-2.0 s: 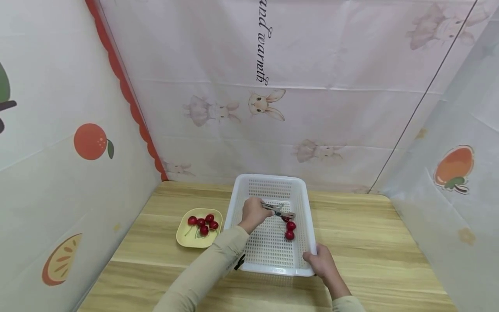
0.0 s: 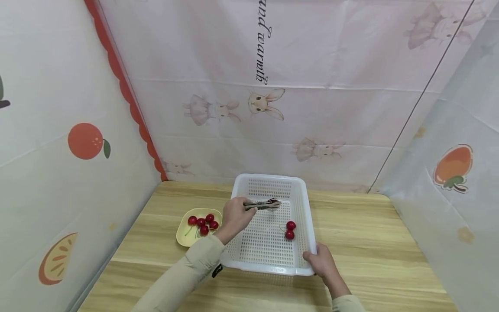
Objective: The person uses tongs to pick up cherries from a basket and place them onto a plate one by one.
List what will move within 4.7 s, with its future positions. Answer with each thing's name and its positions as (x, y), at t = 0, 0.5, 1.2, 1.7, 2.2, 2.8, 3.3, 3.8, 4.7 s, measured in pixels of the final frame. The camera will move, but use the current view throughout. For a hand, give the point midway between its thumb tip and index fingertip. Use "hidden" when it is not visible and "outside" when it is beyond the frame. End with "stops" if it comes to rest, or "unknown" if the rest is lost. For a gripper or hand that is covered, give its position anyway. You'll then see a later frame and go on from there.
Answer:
metal tongs: (261, 205) (253, 208) (240, 212) (226, 212) (214, 214) (199, 218) (188, 221) (181, 224) (188, 218)
red cherry: (274, 203) (269, 204) (259, 206) (248, 204) (238, 203) (223, 203) (209, 206) (200, 210) (202, 218)
left hand: (251, 207) (243, 210) (228, 216) (215, 217) (202, 219) (186, 224) (174, 228) (168, 231) (175, 226)

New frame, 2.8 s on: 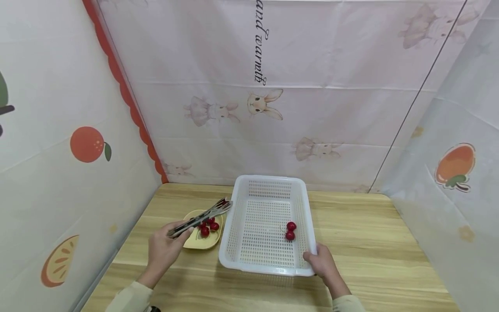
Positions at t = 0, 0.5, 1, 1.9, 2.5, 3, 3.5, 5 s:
metal tongs: (200, 220) (188, 223) (181, 226) (189, 220) (208, 214) (224, 209) (238, 204) (270, 210)
red cherry: (223, 205) (209, 207) (200, 211) (202, 221) stops
left hand: (187, 226) (175, 230) (169, 233) (176, 228) (195, 221) (212, 217) (225, 210) (258, 209)

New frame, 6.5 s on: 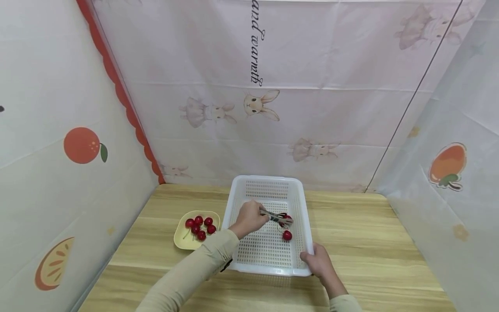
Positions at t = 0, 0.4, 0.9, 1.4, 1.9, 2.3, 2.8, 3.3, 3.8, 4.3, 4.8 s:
metal tongs: (274, 217) (274, 217) (272, 208) (262, 209) (255, 217) (245, 221) (230, 220) (215, 221) (195, 225) (182, 231) (177, 238)
red cherry: (287, 219) (287, 218) (282, 207) (277, 206) (272, 212) (266, 214) (253, 210) (240, 207) (222, 207) (206, 211) (198, 220)
left hand: (263, 215) (264, 216) (261, 211) (251, 210) (243, 219) (232, 225) (218, 223) (203, 225) (183, 231) (170, 238) (165, 246)

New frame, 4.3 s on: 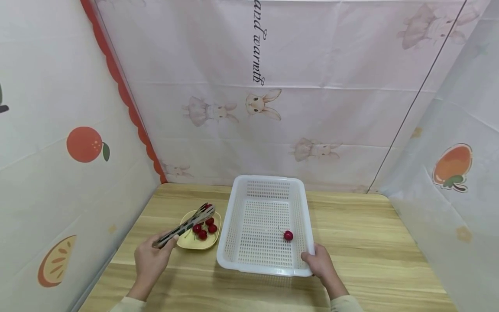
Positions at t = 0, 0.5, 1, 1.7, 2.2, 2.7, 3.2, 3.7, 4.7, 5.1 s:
metal tongs: (184, 228) (179, 235) (178, 233) (189, 223) (200, 219) (209, 217) (223, 213) (238, 214) (262, 219) (266, 222)
red cherry: (207, 209) (200, 217) (196, 219) hidden hidden hidden hidden hidden (198, 221) (198, 221)
left hand: (172, 235) (167, 243) (166, 241) (175, 232) (185, 227) (195, 225) (208, 222) (224, 219) (249, 221) (253, 222)

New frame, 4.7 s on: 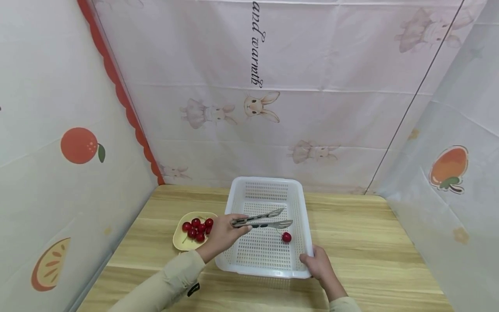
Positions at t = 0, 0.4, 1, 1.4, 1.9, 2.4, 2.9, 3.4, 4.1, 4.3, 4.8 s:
metal tongs: (260, 221) (265, 224) (267, 228) (270, 228) (272, 227) (271, 226) (268, 222) (269, 219) (256, 218) (253, 221) (237, 218)
red cherry: (286, 237) (286, 237) (286, 237) (286, 237) (286, 235) (282, 229) (279, 222) (283, 220) (275, 214) (274, 215) (262, 209)
left hand: (247, 222) (251, 224) (254, 226) (258, 224) (259, 225) (259, 223) (258, 222) (259, 219) (245, 219) (241, 223) (224, 223)

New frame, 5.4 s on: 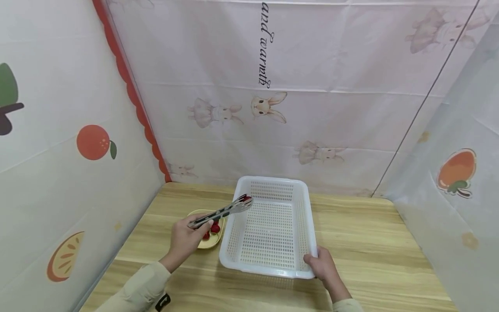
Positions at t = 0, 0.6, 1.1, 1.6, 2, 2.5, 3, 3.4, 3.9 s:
metal tongs: (221, 213) (200, 217) (191, 223) (189, 227) (186, 226) (170, 221) (164, 218) (172, 217) (173, 220)
red cherry: (245, 200) (224, 201) (213, 206) (206, 212) (204, 215) (209, 216) stops
left hand: (207, 220) (188, 223) (179, 230) (177, 232) (174, 232) (157, 227) (154, 224) (162, 221) (163, 225)

